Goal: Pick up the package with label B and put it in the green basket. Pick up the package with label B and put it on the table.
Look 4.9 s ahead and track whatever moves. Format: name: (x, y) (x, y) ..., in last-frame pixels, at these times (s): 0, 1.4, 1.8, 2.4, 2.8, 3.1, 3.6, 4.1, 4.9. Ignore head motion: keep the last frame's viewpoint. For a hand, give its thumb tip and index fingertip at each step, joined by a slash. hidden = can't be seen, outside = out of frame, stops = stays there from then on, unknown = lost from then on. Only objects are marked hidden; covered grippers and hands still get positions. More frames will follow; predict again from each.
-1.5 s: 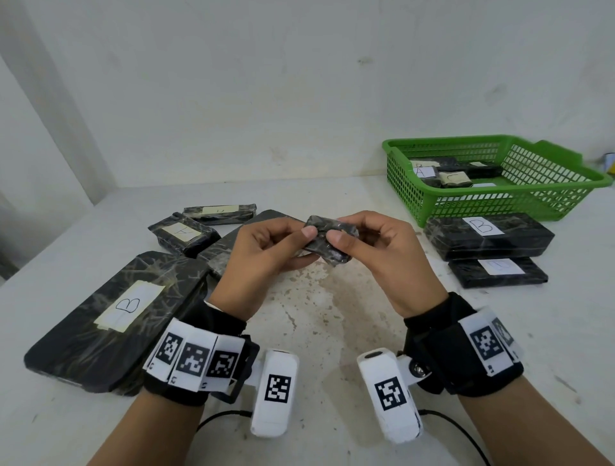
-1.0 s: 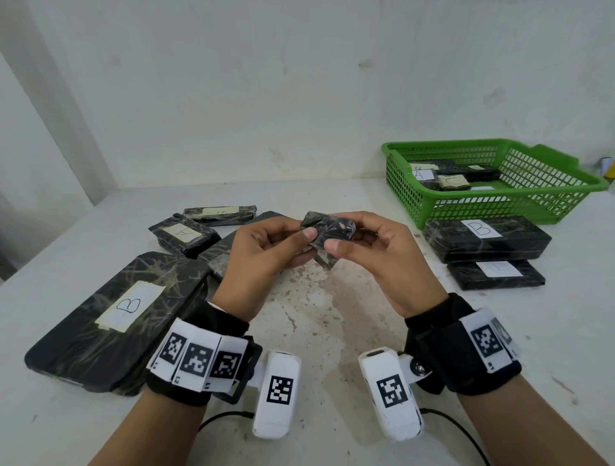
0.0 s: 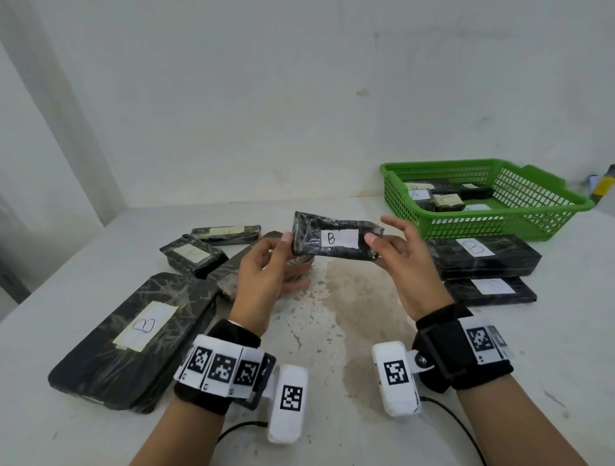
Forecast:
small black wrapped package labeled B: (336, 237) (493, 177) (503, 183) (486, 195) stops
flat rounded black package with green B label: (240, 267) (240, 267) (240, 267) (240, 267) (240, 267) (240, 267) (240, 267) (240, 267) (302, 256)
left hand: (287, 233)/(296, 246) (410, 198)/(409, 178) (410, 198)/(406, 176) (409, 198)/(403, 175) (409, 198)/(403, 176) (408, 198)/(403, 176) (409, 197)/(395, 191) (345, 235)/(344, 238) (254, 239)/(257, 237)
right hand: (369, 235)/(377, 217) (511, 168)/(522, 171) (521, 174)/(532, 174) (518, 186)/(518, 188) (517, 194)/(518, 194) (514, 198)/(513, 199) (518, 180)/(519, 179) (409, 203)/(409, 205) (320, 246)/(339, 246)

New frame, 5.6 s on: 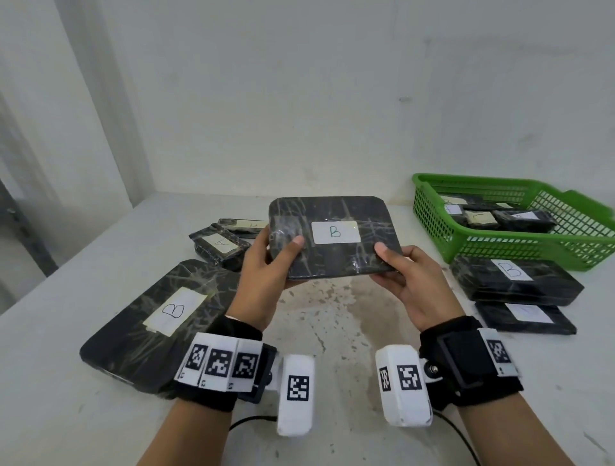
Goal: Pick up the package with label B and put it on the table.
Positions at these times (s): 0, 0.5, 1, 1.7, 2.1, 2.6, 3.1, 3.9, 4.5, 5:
flat rounded black package with green B label: (333, 236) (333, 199) (331, 145) (323, 176) (325, 174) (336, 174) (341, 168) (325, 146) (331, 143) (330, 153)
left hand: (297, 237)/(290, 222) (291, 181)/(301, 186) (279, 73)/(296, 120) (278, 78)/(276, 149) (292, 80)/(278, 144) (326, 119)/(313, 136) (337, 150)/(319, 139) (302, 148)/(289, 122) (292, 134)/(289, 114) (288, 148)/(285, 124)
right hand: (379, 245)/(389, 252) (382, 205)/(376, 186) (391, 121)/(374, 111) (392, 98)/(367, 117) (379, 96)/(372, 110) (365, 115)/(384, 120) (358, 137)/(402, 109) (349, 169)/(390, 90) (387, 149)/(405, 81) (384, 129)/(390, 100)

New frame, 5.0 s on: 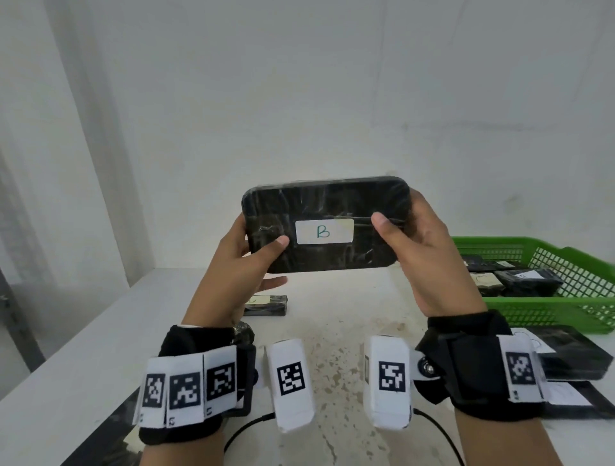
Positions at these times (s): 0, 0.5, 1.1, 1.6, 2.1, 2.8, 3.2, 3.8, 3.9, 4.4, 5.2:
flat rounded black package with green B label: (326, 226) (324, 227) (326, 230) (326, 234) (325, 235) (339, 234) (340, 233) (335, 226) (335, 227) (329, 225) (334, 230)
left hand: (284, 235)/(280, 212) (254, 183)/(283, 197) (282, 220)/(288, 224) (285, 218)/(289, 220) (304, 225)/(287, 219) (324, 220)/(300, 217) (322, 221)/(299, 213) (279, 195)/(278, 202) (280, 211)/(292, 215) (289, 212)/(284, 209) (290, 194)/(292, 210)
right hand: (375, 214)/(378, 186) (380, 197)/(363, 192) (396, 194)/(365, 200) (385, 197)/(361, 215) (368, 209)/(366, 222) (357, 234)/(376, 217) (363, 230)/(379, 212) (380, 222)/(395, 190) (381, 222)/(389, 194) (378, 216)/(382, 192) (395, 187)/(376, 202)

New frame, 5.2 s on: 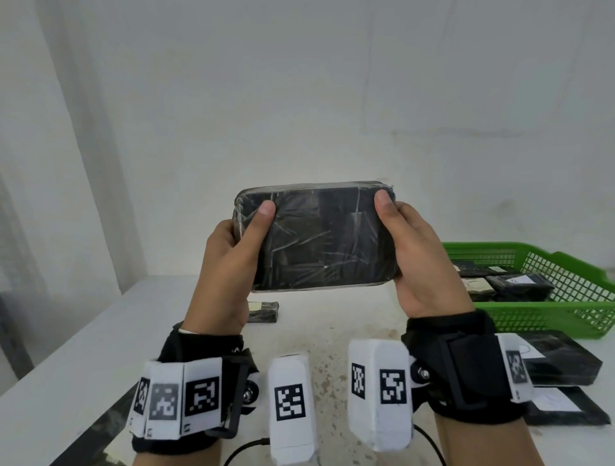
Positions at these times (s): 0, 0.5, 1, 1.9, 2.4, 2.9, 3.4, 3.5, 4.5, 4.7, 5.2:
flat rounded black package with green B label: (317, 235) (320, 238) (326, 239) (305, 239) (312, 231) (316, 226) (324, 229) (326, 227) (324, 229) (327, 227) (327, 234)
left hand: (271, 200)/(276, 216) (292, 215)/(270, 213) (308, 243)/(275, 215) (263, 192)/(258, 220) (297, 225)/(263, 209) (298, 232)/(259, 199) (274, 198)/(277, 213) (282, 191)/(278, 213) (311, 214)/(273, 207) (315, 212)/(272, 203) (305, 210)/(277, 216)
right hand: (376, 193)/(361, 208) (376, 177)/(359, 214) (352, 210)/(367, 209) (317, 267)/(352, 204) (321, 261)/(362, 192) (383, 193)/(369, 187) (380, 182)/(378, 204) (384, 183)/(380, 205) (349, 208)/(370, 201) (349, 215)/(374, 196) (343, 215)/(369, 202)

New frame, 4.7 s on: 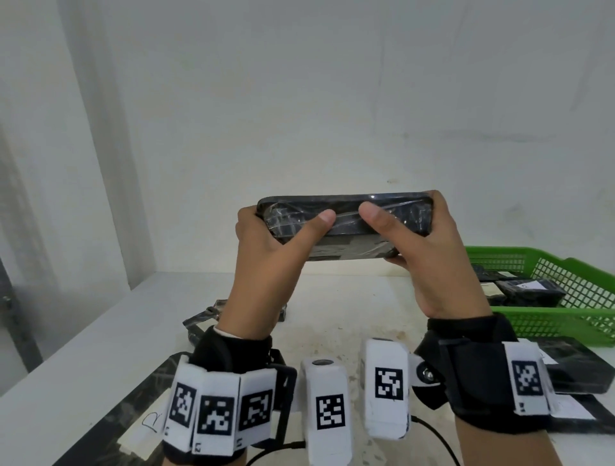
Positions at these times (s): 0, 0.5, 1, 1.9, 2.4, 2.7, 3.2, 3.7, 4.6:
flat rounded black package with green B label: (344, 225) (343, 233) (340, 226) (326, 222) (328, 220) (325, 225) (324, 238) (352, 239) (344, 225)
left hand: (334, 209)/(288, 201) (323, 208)/(292, 214) (308, 206)/(288, 205) (275, 200)/(270, 183) (289, 215)/(285, 210) (278, 217)/(286, 219) (274, 208)/(288, 217) (306, 215)/(273, 186) (324, 213)/(322, 215)
right hand: (369, 213)/(390, 196) (361, 214)/(384, 202) (385, 190)/(387, 205) (377, 212)/(381, 196) (368, 248)/(375, 195) (370, 225)/(364, 212) (377, 200)/(360, 210) (383, 205)/(398, 200) (379, 196)/(375, 203)

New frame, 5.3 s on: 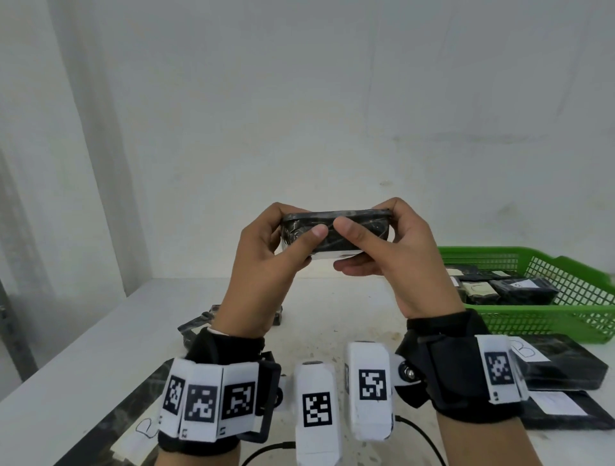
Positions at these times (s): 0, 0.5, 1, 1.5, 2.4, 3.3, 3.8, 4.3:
flat rounded black package with green B label: (336, 232) (332, 231) (319, 233) (321, 248) (326, 217) (330, 220) (333, 223) (312, 210)
left hand: (326, 228)/(317, 227) (317, 234)/(316, 218) (263, 262)/(277, 246) (272, 198)/(275, 202) (313, 216)/(293, 167) (317, 216)/(311, 200) (340, 241)/(318, 211) (252, 194)/(281, 202)
right hand: (342, 223)/(360, 219) (358, 200)/(350, 210) (347, 225)/(371, 204) (349, 265)/(344, 228) (363, 206)/(344, 194) (357, 205)/(347, 198) (357, 205)/(344, 191) (373, 225)/(369, 215)

